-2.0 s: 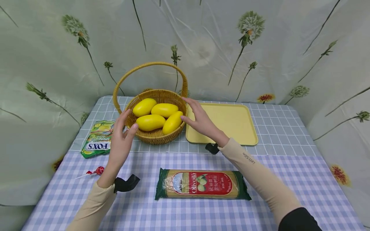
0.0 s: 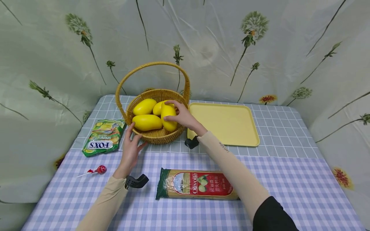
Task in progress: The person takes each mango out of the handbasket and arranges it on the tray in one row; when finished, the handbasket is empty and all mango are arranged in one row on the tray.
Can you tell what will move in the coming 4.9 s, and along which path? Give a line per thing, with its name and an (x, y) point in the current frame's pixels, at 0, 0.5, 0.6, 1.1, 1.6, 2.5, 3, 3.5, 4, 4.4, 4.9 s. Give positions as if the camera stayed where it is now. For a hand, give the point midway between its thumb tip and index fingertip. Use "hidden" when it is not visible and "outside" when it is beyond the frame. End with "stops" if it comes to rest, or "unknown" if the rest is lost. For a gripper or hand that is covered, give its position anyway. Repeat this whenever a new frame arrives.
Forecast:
yellow mango: (169, 116) (193, 111) (199, 112) (200, 122) (196, 122) stops
yellow mango: (147, 123) (147, 123) (147, 123) (147, 123) (147, 123) (147, 123) (145, 122) (148, 125) (161, 119) (186, 110) (212, 112)
right hand: (162, 110) (187, 105) (192, 106) (194, 117) (191, 115) (151, 114) (143, 116) (145, 120) (155, 112) (183, 104) (210, 105)

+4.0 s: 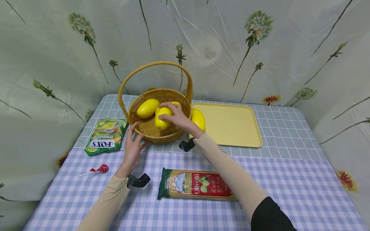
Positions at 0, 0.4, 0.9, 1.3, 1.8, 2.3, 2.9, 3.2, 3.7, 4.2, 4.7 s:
yellow mango: (163, 119) (188, 110) (215, 113) (219, 120) (214, 121) stops
yellow mango: (170, 107) (170, 107) (170, 107) (170, 107) (170, 107) (170, 107) (170, 107) (167, 110) (168, 112) (173, 118) (173, 107)
right hand: (157, 112) (185, 104) (213, 105) (218, 114) (213, 115) (214, 108) (170, 105) (163, 105) (163, 113) (165, 117) (167, 105)

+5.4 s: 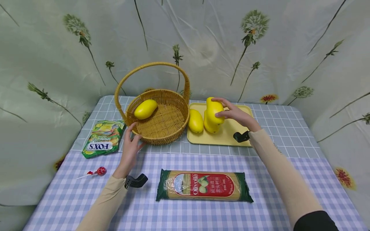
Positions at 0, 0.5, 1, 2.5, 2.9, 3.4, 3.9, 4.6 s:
yellow mango: (215, 111) (229, 122) stops
yellow mango: (146, 109) (146, 109) (146, 109) (145, 109) (143, 111) (145, 112) (147, 119) (152, 117)
right hand: (213, 107) (227, 117) (224, 118) (147, 105) (140, 107) (143, 111) stops

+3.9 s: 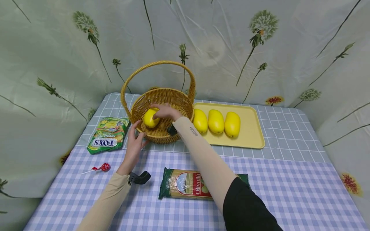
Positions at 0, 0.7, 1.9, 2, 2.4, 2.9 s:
yellow mango: (152, 117) (157, 116) (235, 112) (242, 114) (252, 124) (250, 125)
right hand: (149, 112) (150, 111) (235, 107) (242, 108) (252, 119) (251, 120)

